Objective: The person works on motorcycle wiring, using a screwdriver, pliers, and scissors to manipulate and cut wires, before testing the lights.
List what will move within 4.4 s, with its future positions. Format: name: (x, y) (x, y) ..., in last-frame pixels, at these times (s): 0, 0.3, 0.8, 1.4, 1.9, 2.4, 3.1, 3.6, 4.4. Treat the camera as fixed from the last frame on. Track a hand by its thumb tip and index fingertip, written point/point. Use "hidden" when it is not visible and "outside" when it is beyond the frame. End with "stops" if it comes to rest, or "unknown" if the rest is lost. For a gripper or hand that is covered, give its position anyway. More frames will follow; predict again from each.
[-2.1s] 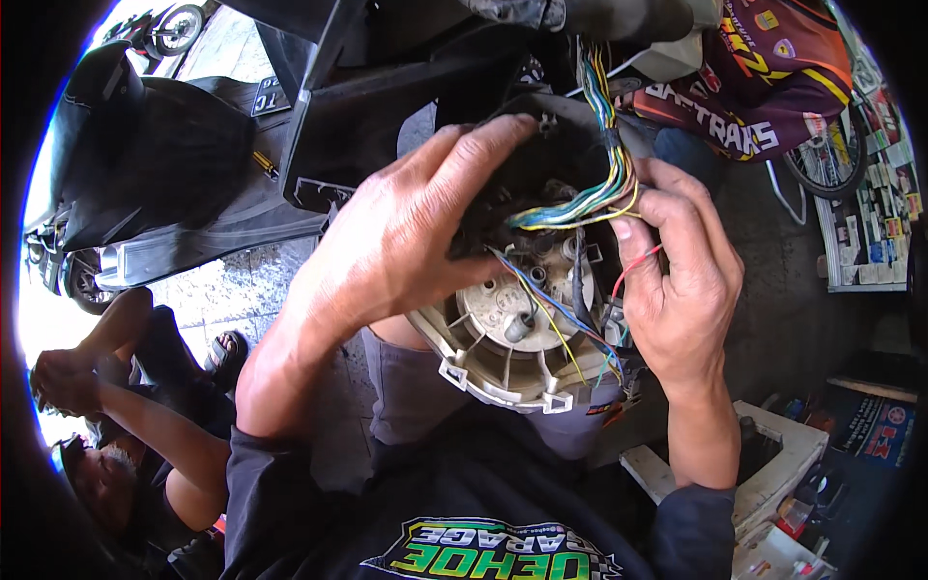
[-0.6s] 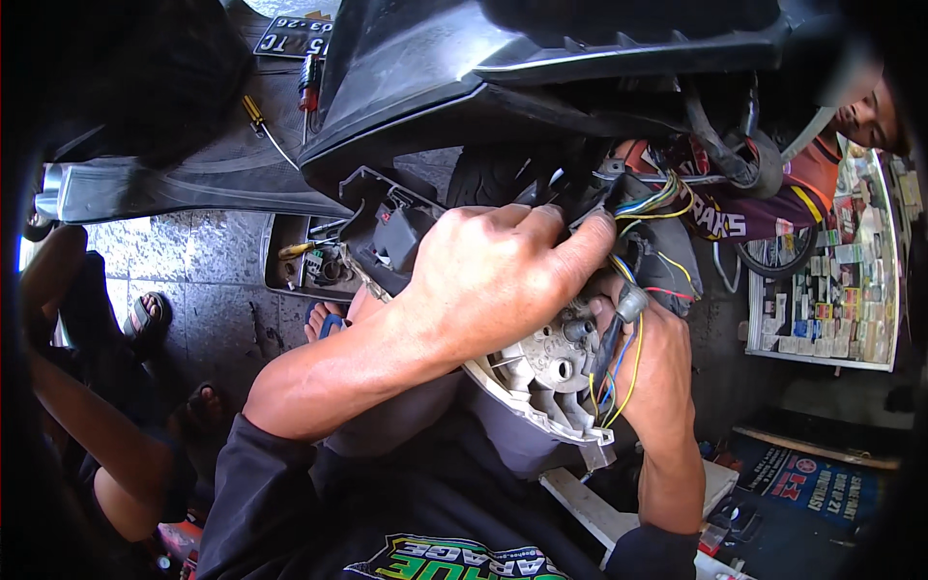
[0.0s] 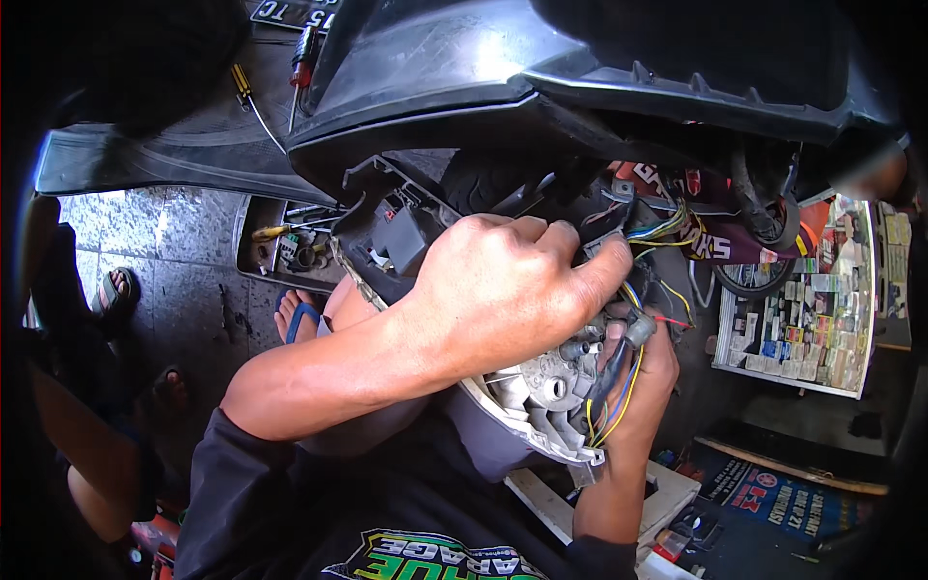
speedometer housing with wiring: (548, 362) (548, 362) (547, 348) (547, 345) (555, 344) (545, 343) stops
left hand: (583, 278)/(596, 244) (579, 279)/(602, 243) (571, 281)/(595, 237) (564, 287)/(601, 233) (551, 297)/(610, 230) (555, 281)/(588, 231) (568, 278)/(588, 230) (564, 272)/(585, 228) (576, 281)/(591, 236)
right hand: (619, 320)/(620, 314) (625, 321)/(628, 301) (601, 323)/(610, 300) (619, 321)/(605, 300) (610, 333)/(602, 304) (592, 329)/(591, 317) (590, 310)/(590, 303) (594, 311)/(589, 298) (598, 299)/(593, 301)

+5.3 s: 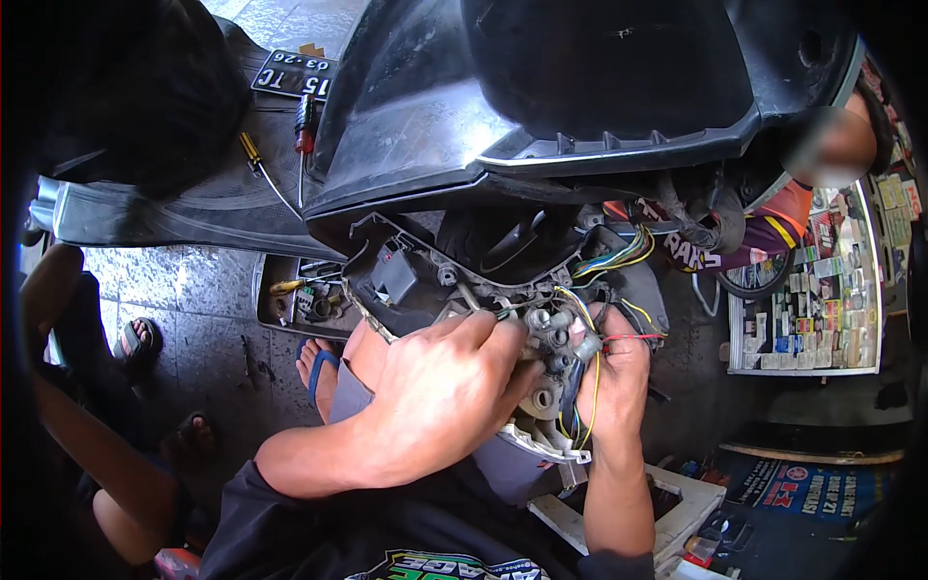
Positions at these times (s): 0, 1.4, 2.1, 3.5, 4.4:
speedometer housing with wiring: (539, 360) (544, 367) (583, 444) (583, 444) (559, 394)
small light bulb: hidden hidden (591, 345) hidden (631, 385)
left hand: (529, 373)/(513, 344) (530, 352)/(525, 335) (552, 379)/(578, 339) unknown
right hand: (582, 322)/(567, 321) (570, 327)/(555, 333) (607, 392)/(633, 356) unknown

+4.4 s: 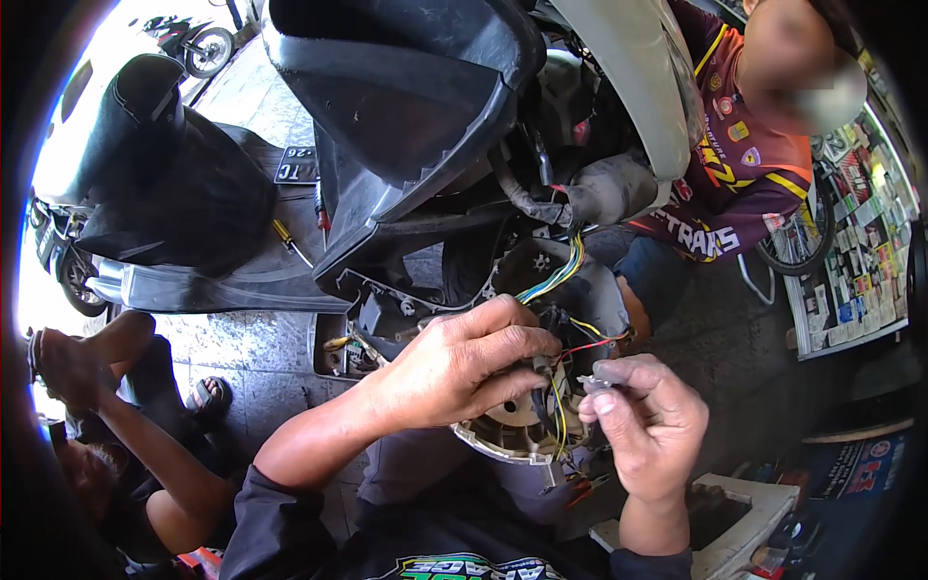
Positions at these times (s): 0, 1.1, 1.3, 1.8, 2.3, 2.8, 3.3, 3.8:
small light bulb: (592, 383) (565, 358) (562, 359) (568, 357) (548, 365) (528, 394) hidden hidden
left hand: (530, 388)/(555, 343) (549, 371)/(556, 340) (547, 371)/(556, 343) (546, 373)/(553, 343) (533, 375)/(543, 344) (517, 397)/(529, 362) (532, 387)/(537, 361) (479, 376)/(495, 357)
right hand: (593, 396)/(597, 372) (579, 369)/(581, 349) (574, 371)/(576, 352) (577, 372)/(583, 347) (604, 369)/(608, 349) (523, 417)/(552, 385) (553, 398)/(568, 388) (574, 413)/(581, 399)

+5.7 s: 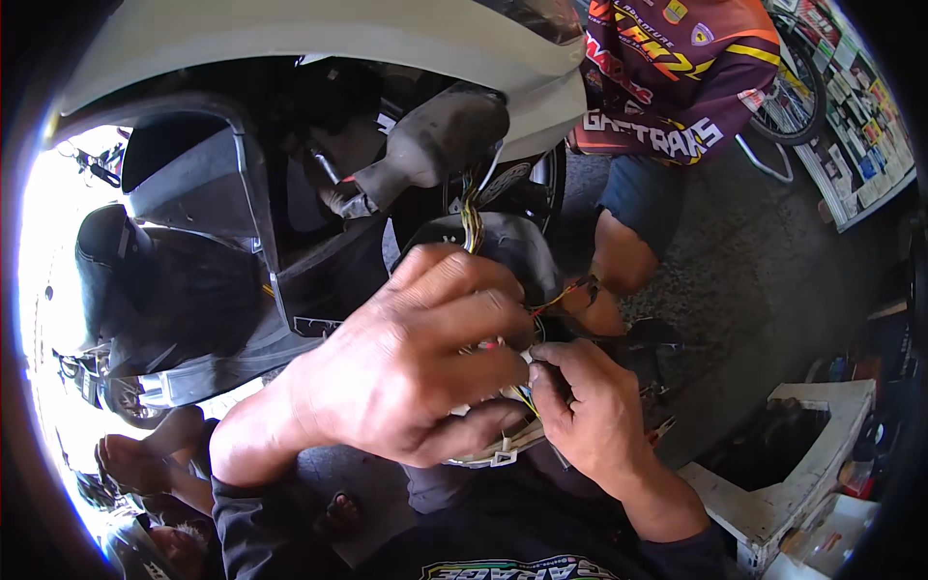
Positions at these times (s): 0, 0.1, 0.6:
left hand: (484, 407)/(514, 364) (513, 382)/(521, 355) (485, 324)/(488, 308)

